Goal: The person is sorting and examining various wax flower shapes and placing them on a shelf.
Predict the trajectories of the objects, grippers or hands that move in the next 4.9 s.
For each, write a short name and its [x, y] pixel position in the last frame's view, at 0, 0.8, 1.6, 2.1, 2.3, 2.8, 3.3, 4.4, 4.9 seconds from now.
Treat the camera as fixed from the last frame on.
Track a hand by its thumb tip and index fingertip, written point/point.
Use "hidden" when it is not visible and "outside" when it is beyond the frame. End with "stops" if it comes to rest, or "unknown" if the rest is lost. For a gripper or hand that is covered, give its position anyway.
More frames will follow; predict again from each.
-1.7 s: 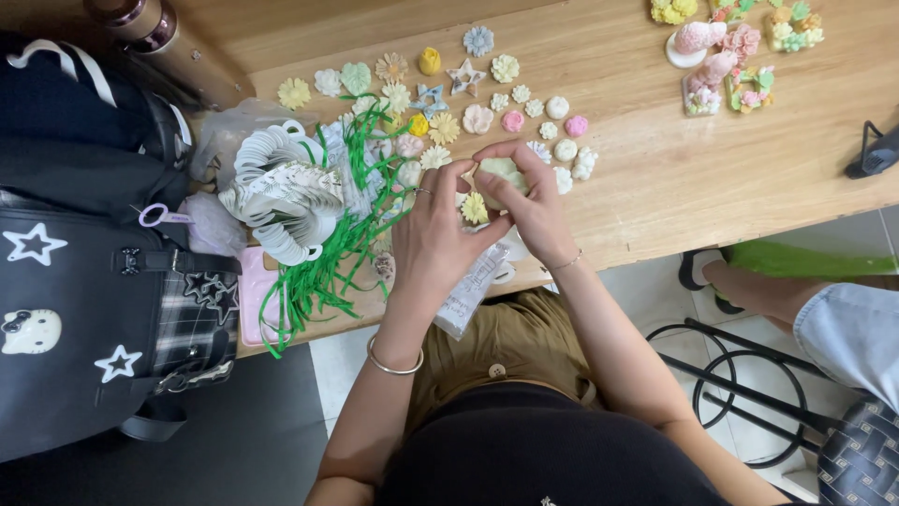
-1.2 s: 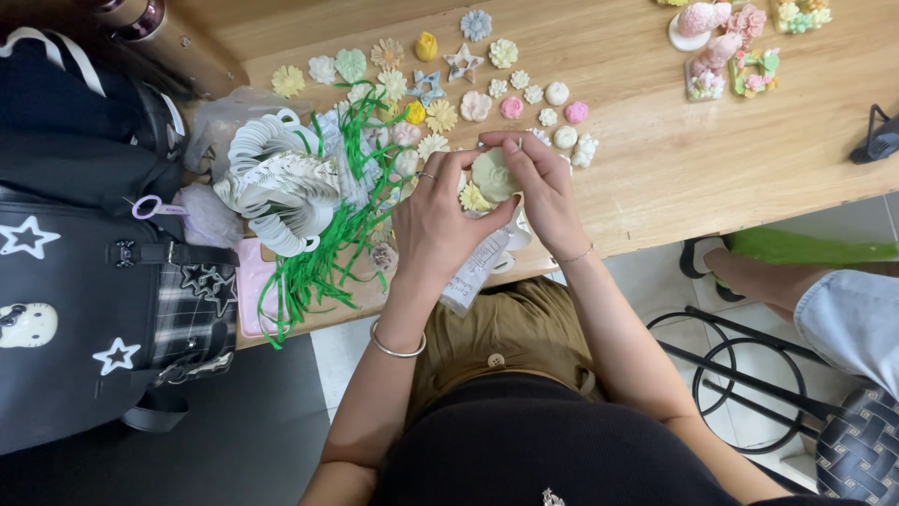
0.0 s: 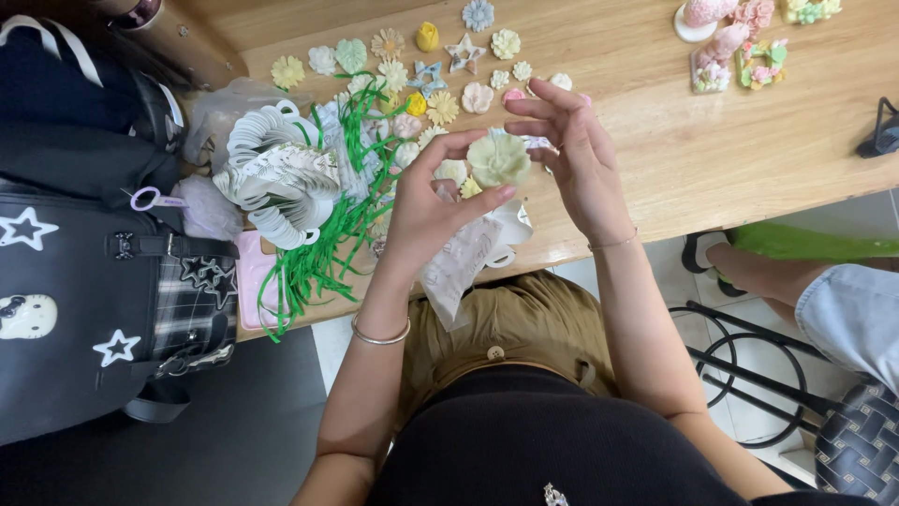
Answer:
pale green flower candle: [499, 159] [495, 157] [468, 136] [484, 142] [485, 153] [489, 161] [548, 144] [543, 44] [543, 44]
small printed plastic bag: [455, 267] [480, 253] [420, 241] [424, 237] [429, 243] [486, 266] [490, 282] [465, 184] [499, 177]
left hand: [510, 192]/[487, 138] [510, 183]/[493, 128] [435, 137]/[477, 137] [439, 160]/[457, 124] [456, 157]/[505, 158] [516, 185]/[457, 153] [513, 216]/[491, 182] [454, 171]/[434, 155] [498, 146]/[480, 124]
right hand: [575, 113]/[530, 90] [543, 153]/[509, 131] [496, 176]/[489, 114] [479, 178]/[491, 115] [477, 186]/[495, 125] [480, 199]/[509, 137] [542, 165]/[553, 137] [552, 71]/[571, 34] [521, 140]/[509, 140]

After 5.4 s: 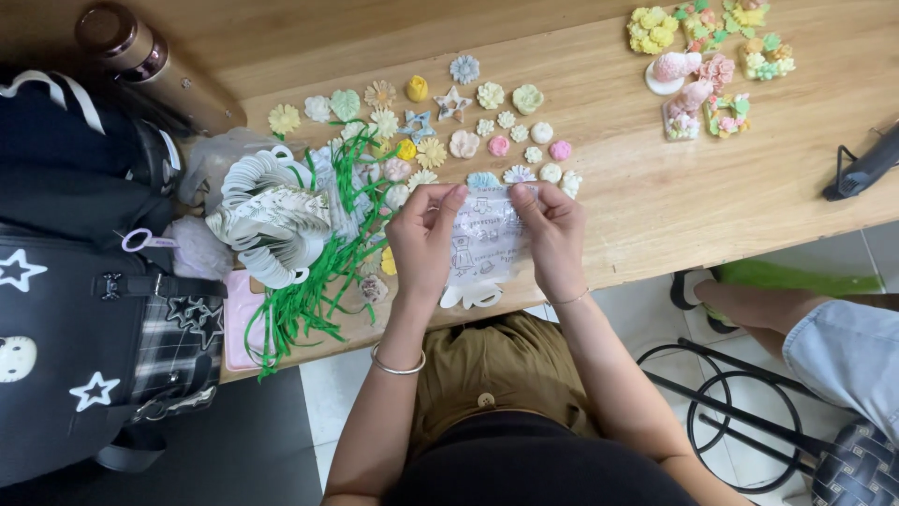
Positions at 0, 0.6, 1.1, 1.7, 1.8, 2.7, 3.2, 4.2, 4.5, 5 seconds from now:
small printed plastic bag: [486, 236] [457, 239] [466, 275] [454, 314] [451, 310] [402, 228] [343, 194] [329, 200] stops
left hand: [462, 193]/[458, 194] [465, 236]/[456, 221] [480, 264]/[438, 195] [476, 278]/[458, 268] [463, 263]/[443, 262] [337, 234]/[255, 235] [325, 218]/[242, 215] [323, 225]/[242, 220] [338, 252]/[273, 239] [338, 291]/[322, 268]
right hand: [520, 192]/[510, 194] [502, 210]/[513, 172] [487, 256]/[492, 257] [476, 297]/[480, 296] [475, 285]/[472, 284] [440, 209]/[441, 201] [371, 165]/[380, 171] [332, 187]/[343, 184] [418, 188]/[416, 186] [529, 275]/[514, 263]

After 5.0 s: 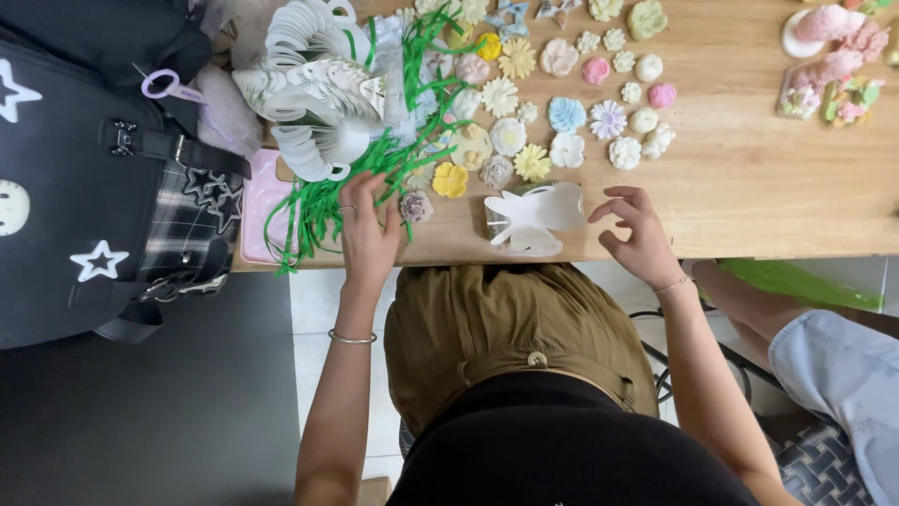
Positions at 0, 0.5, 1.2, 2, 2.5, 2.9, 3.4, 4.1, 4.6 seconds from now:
white folding paper gift box: [532, 219] [530, 221] [529, 208] [354, 110] [295, 134] [321, 93] [340, 105] [345, 87] [345, 87]
left hand: [392, 204]/[381, 174] [403, 205]/[393, 179] [315, 149]/[301, 128] [338, 104]/[270, 63] [304, 125]/[302, 110] [265, 107]/[285, 89] [325, 181]/[296, 156] [542, 282]/[546, 250] [531, 262]/[544, 247]
right hand: [606, 234]/[595, 218] [574, 250]/[550, 228] [555, 249]/[541, 240] [365, 177]/[344, 171] [318, 170]/[299, 167] [346, 133]/[331, 121] [336, 154]/[332, 131] [458, 333]/[420, 302] [548, 282]/[564, 213]

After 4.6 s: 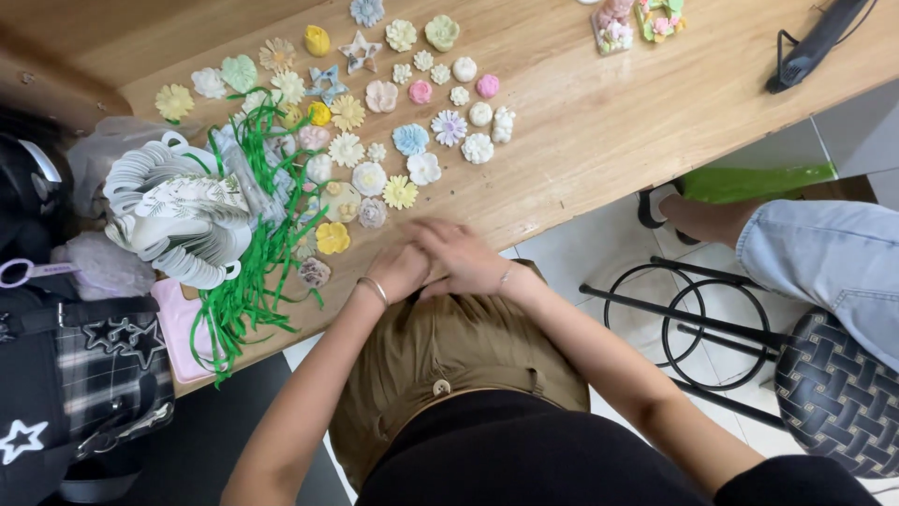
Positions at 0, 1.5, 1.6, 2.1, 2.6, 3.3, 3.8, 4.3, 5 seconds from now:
black stool with diamond-patterned seat: hidden [407, 443] [422, 437] [486, 462] [481, 455] outside outside outside outside
left hand: [431, 276]/[439, 258] [425, 477]/[391, 444] [440, 463]/[399, 425] [496, 455]/[456, 413] [468, 442]/[430, 414] [369, 461]/outside [367, 478]/[294, 487] [376, 329]/[349, 326] [443, 178]/[436, 166]
right hand: [428, 292]/[407, 227] [514, 235]/[543, 181] [532, 229]/[547, 182] [565, 209]/[576, 152] [566, 211]/[574, 152] [564, 209]/[572, 150] [564, 207]/[573, 150] [533, 136]/[542, 122] [504, 130]/[526, 108]

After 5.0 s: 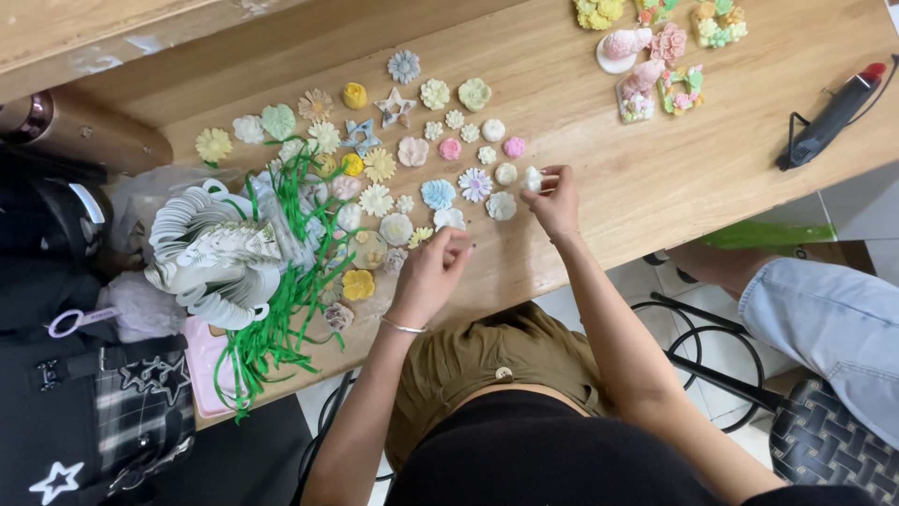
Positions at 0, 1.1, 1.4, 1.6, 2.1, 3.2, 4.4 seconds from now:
white bear-shaped candle: [532, 180] [516, 199] [520, 216] [519, 213] [529, 206] [576, 247] [497, 349]
left hand: [470, 252]/[463, 238] [535, 234]/[511, 168] [540, 260]/[527, 176] [542, 250]/[516, 179] [557, 237]/[512, 173] [590, 280]/[565, 221] [515, 374]/[478, 317]
right hand: [522, 193]/[544, 173] [536, 167]/[531, 170] [545, 171]/[538, 181] [568, 159]/[531, 173] [571, 182]/[513, 169] [618, 257]/[584, 215] [555, 340]/[494, 298]

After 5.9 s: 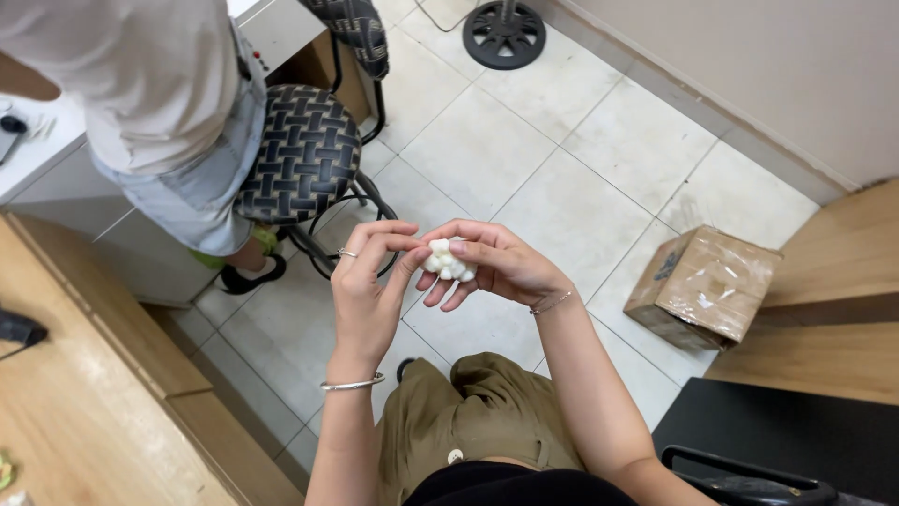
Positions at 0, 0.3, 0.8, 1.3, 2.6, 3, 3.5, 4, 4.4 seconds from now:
white bear-shaped candle: [448, 260] [481, 206] [540, 124] outside outside outside outside outside outside
left hand: [423, 251]/[416, 246] [461, 191]/[456, 187] [516, 129]/[513, 56] [582, 9]/outside outside outside outside outside outside
right hand: [456, 241]/[423, 249] [494, 196]/[464, 194] [567, 117]/[545, 94] outside outside outside outside outside outside

